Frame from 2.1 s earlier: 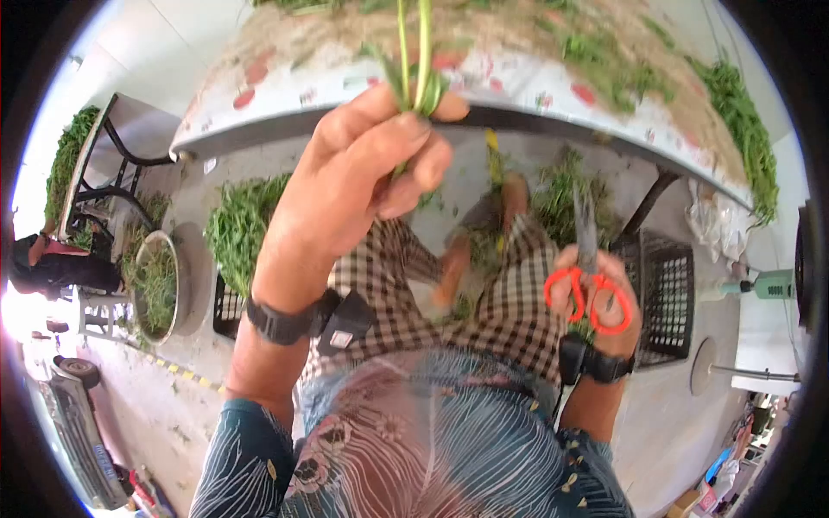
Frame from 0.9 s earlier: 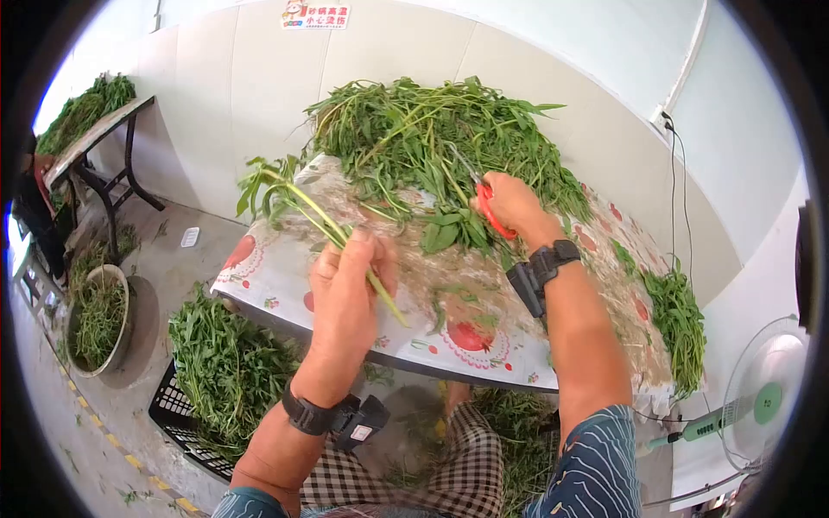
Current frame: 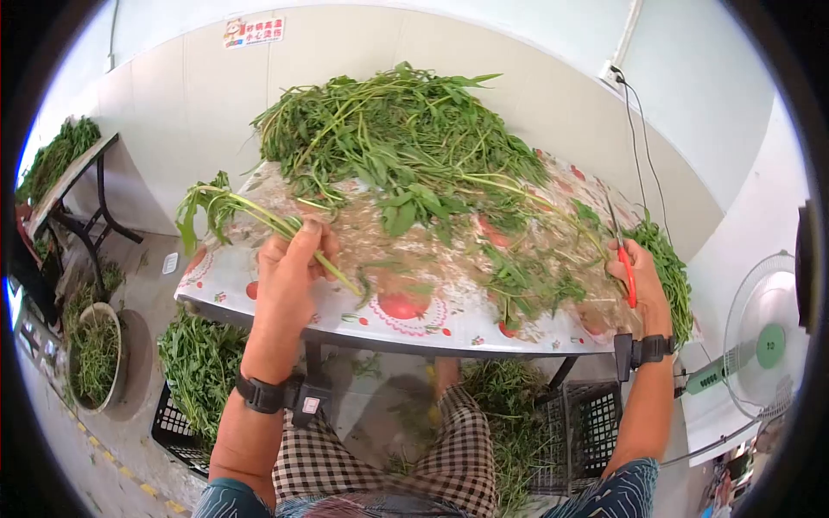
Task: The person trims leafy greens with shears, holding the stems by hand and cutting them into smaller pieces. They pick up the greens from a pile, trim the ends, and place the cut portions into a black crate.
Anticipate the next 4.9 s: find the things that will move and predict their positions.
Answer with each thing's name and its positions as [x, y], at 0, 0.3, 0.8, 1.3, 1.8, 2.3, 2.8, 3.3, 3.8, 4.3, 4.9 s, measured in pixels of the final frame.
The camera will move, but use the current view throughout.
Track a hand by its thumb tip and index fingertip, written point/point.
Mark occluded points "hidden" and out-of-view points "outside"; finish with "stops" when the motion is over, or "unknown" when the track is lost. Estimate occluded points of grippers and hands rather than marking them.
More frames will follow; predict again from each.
red-handled shears: [622, 253] [644, 272] [657, 348] [482, 378] [494, 439] [462, 456] [454, 431] [457, 436] [452, 441] [471, 431] [487, 438]
bunch of leafy stems: [263, 218] [269, 214] [284, 245] [335, 324] [316, 327] [317, 328] [346, 344] [339, 345] [274, 379] [225, 382] [194, 386]
long thick leafy stem: [525, 194] [558, 188] [578, 176] [378, 329] [382, 339] [394, 346] [407, 363] [386, 362] [331, 368] [323, 380] [336, 408]
left hand: [310, 222]/[327, 232] [324, 229]/[334, 237] [337, 261]/[352, 256] [389, 349]/[407, 330] [357, 328]/[372, 320] [357, 328]/[373, 321] [394, 356]/[406, 353] [382, 369]/[399, 365] [294, 417]/[305, 430] [233, 419]/[242, 425] [237, 381]/[241, 364]
right hand: [610, 267]/[611, 249] [634, 279]/[632, 256] [644, 359]/[635, 336] [453, 395]/[456, 363] [494, 452]/[473, 418] [455, 478]/[450, 436] [434, 445]/[443, 400] [458, 437]/[437, 409] [459, 439]/[432, 413] [475, 438]/[453, 405] [495, 442]/[465, 407]

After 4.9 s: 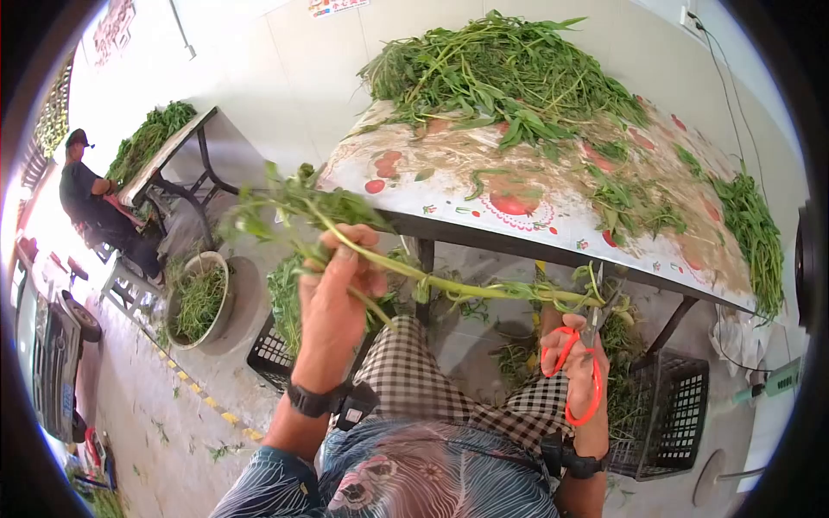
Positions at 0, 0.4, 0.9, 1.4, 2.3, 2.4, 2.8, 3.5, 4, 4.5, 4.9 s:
red-handled shears: [583, 350] [601, 327] [555, 327] [544, 334] [565, 341] [568, 348] [628, 327] [661, 320] [653, 344] [728, 206] [642, 267]
bunch of leafy stems: [304, 249] [385, 131] [393, 142] [388, 144] [371, 150] [378, 150] [340, 170] [321, 186] [366, 187] [347, 188] [362, 193]
long thick leafy stem: [440, 282] [507, 185] [502, 204] [472, 242] [490, 216] [493, 218] [549, 198] [590, 186] [516, 247] [538, 169] [522, 173]
left hand: [348, 246]/[355, 231] [441, 156]/[454, 147] [446, 161]/[455, 156] [438, 174]/[440, 169] [423, 164]/[432, 154] [436, 170]/[447, 159] [335, 146]/[348, 135] [367, 156]/[379, 148] [429, 177]/[443, 172] [432, 165]/[443, 156] [446, 174]/[448, 162]
right hand: [591, 347]/[566, 317] [631, 314]/[577, 304] [542, 334]/[531, 306] [522, 353]/[515, 324] [535, 348]/[547, 320] [538, 347]/[548, 323] [620, 321]/[612, 296] [653, 317]/[652, 288] [631, 352]/[626, 326] [731, 194]/[717, 176] [688, 289]/[604, 234]

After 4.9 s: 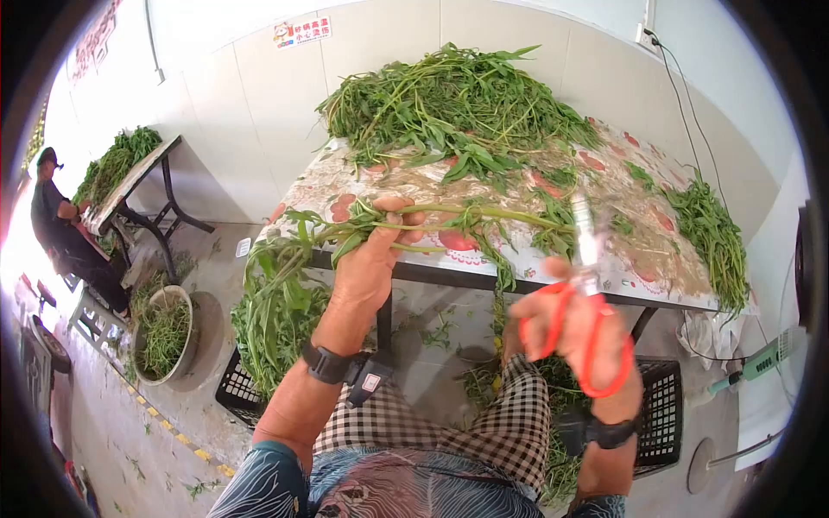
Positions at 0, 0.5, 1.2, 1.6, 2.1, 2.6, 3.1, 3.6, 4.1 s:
red-handled shears: [583, 291] [498, 292] [522, 273] [518, 246] [580, 186] [619, 182] [623, 271] [532, 358] [528, 357]
bunch of leafy stems: [317, 237] [319, 243] [301, 229] [305, 223] [264, 206] [291, 228] [340, 250] [340, 259] [350, 261]
long thick leafy stem: [466, 211] [467, 221] [450, 243] [447, 250] [467, 175] [558, 149] [465, 259] [455, 278] [459, 306]
left hand: [394, 216]/[397, 205] [395, 224]/[403, 214] [377, 209]/[391, 212] [357, 200]/[375, 207] [333, 201]/[336, 192] [321, 216]/[335, 210] [397, 244]/[409, 241] [385, 262]/[394, 252] [396, 282]/[405, 277]
right hand: [628, 309]/[547, 263] [507, 277]/[467, 302] [516, 289]/[504, 280] [531, 257]/[519, 223] [585, 197]/[580, 164] [612, 195]/[613, 161] [583, 286]/[596, 235] [520, 378]/[520, 337] [528, 359]/[515, 339]

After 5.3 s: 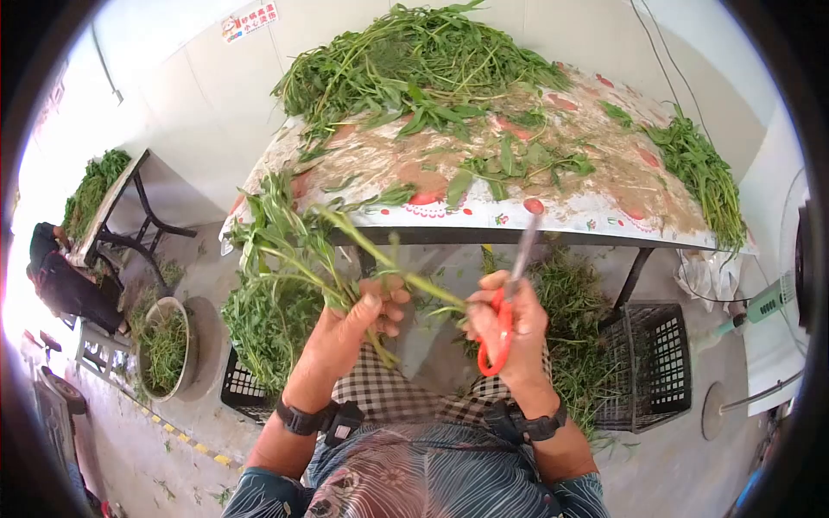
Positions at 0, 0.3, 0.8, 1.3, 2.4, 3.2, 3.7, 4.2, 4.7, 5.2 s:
red-handled shears: [508, 298] [461, 302] [477, 166] [570, 105] [583, 82] [518, 57] [486, 41] outside [614, 23] [365, 88]
bunch of leafy stems: [311, 272] [285, 269] [260, 180] [265, 157] [263, 156] [262, 162] [266, 166] [266, 160] [266, 157] [248, 108]
long thick leafy stem: [395, 269] [319, 278] [282, 170] [282, 148] [283, 136] [280, 141] [286, 139] [284, 135] [289, 134] hidden
thin leafy stem: hidden hidden hidden hidden hidden hidden [419, 71] [377, 16] [439, 21] [311, 21]
small clump of leaf scraps: [521, 166] [521, 166] [559, 157] [599, 158] stops
left hand: [374, 295]/[393, 283] [359, 288]/[369, 279] [308, 169]/[323, 171] [327, 159]/[337, 162] [350, 178]/[350, 167] [349, 187]/[347, 175] [353, 188]/[352, 179] [349, 181]/[349, 174] [347, 177]/[351, 175] [388, 155]/[377, 125]
right hand: [472, 311]/[485, 280] [440, 319]/[450, 282] [483, 170]/[477, 158] [571, 99]/[571, 94] [573, 84]/[581, 82] [508, 61]/[515, 62] [476, 46]/[486, 42] outside [604, 2]/outside [368, 114]/[334, 62]

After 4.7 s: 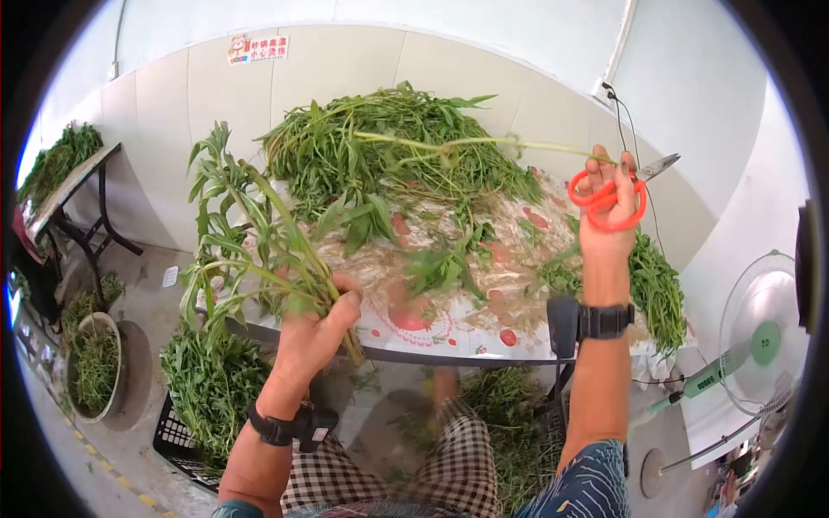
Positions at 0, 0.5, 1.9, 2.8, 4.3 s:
red-handled shears: [624, 186] [463, 302] [337, 351] [386, 213] [624, 279]
bunch of leafy stems: [266, 253] [269, 205] [187, 415] [177, 385] [219, 389]
thin leafy stem: [466, 142] [430, 197] [227, 379] hidden hidden
long branched leafy stem: hidden hidden hidden [345, 185] [468, 231]
left hand: [351, 299]/[354, 296] [406, 298]/[401, 264] [204, 386]/[220, 360] [177, 363]/[185, 366] [252, 361]/[265, 360]
right hand: [625, 168]/[625, 156] [459, 328]/[442, 264] [332, 338]/[316, 350] [397, 212]/[391, 201] [610, 287]/[605, 260]

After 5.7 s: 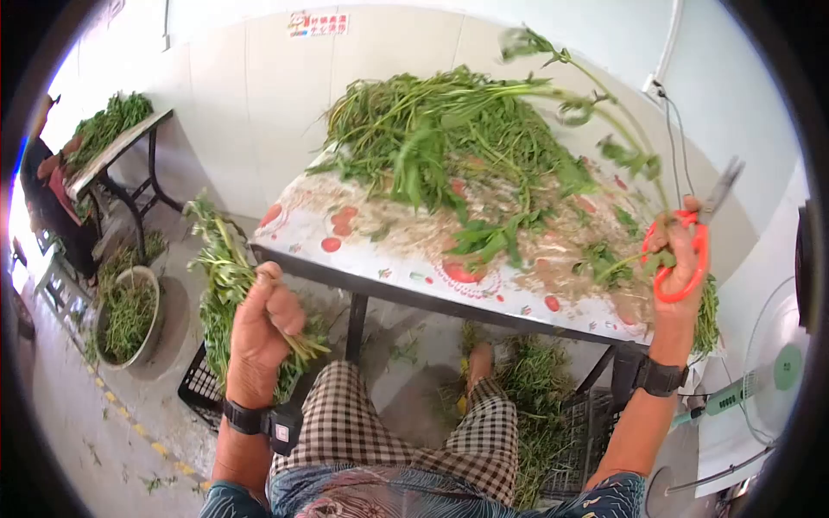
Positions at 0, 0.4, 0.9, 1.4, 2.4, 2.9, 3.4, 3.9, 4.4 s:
red-handled shears: [693, 231] [668, 246] [578, 329] [606, 299] [629, 361] [555, 294] [576, 299] [597, 310] [611, 302]
bunch of leafy stems: [240, 282] [323, 247] [408, 252] [400, 258] [391, 278] [364, 295] [319, 262] [360, 260] [375, 280]
long branched leafy stem: [551, 96] [517, 169] [463, 225] [484, 214] [484, 214] [450, 243] [450, 255] [497, 289] [496, 276]
left hand: [262, 273]/[274, 267] [393, 251]/[404, 248] [499, 246]/[500, 260] [467, 259]/[473, 254] [444, 299]/[454, 288] [432, 328]/[438, 315] [394, 257]/[408, 246] [426, 257]/[440, 259] [446, 288]/[457, 279]
right hand: [676, 224]/[680, 199] [643, 255]/[654, 219] [580, 318]/[578, 304] [599, 304]/[601, 281] [621, 365]/[613, 347] [557, 300]/[565, 271] [576, 304]/[584, 280] [581, 304]/[602, 288] [599, 292]/[614, 278]

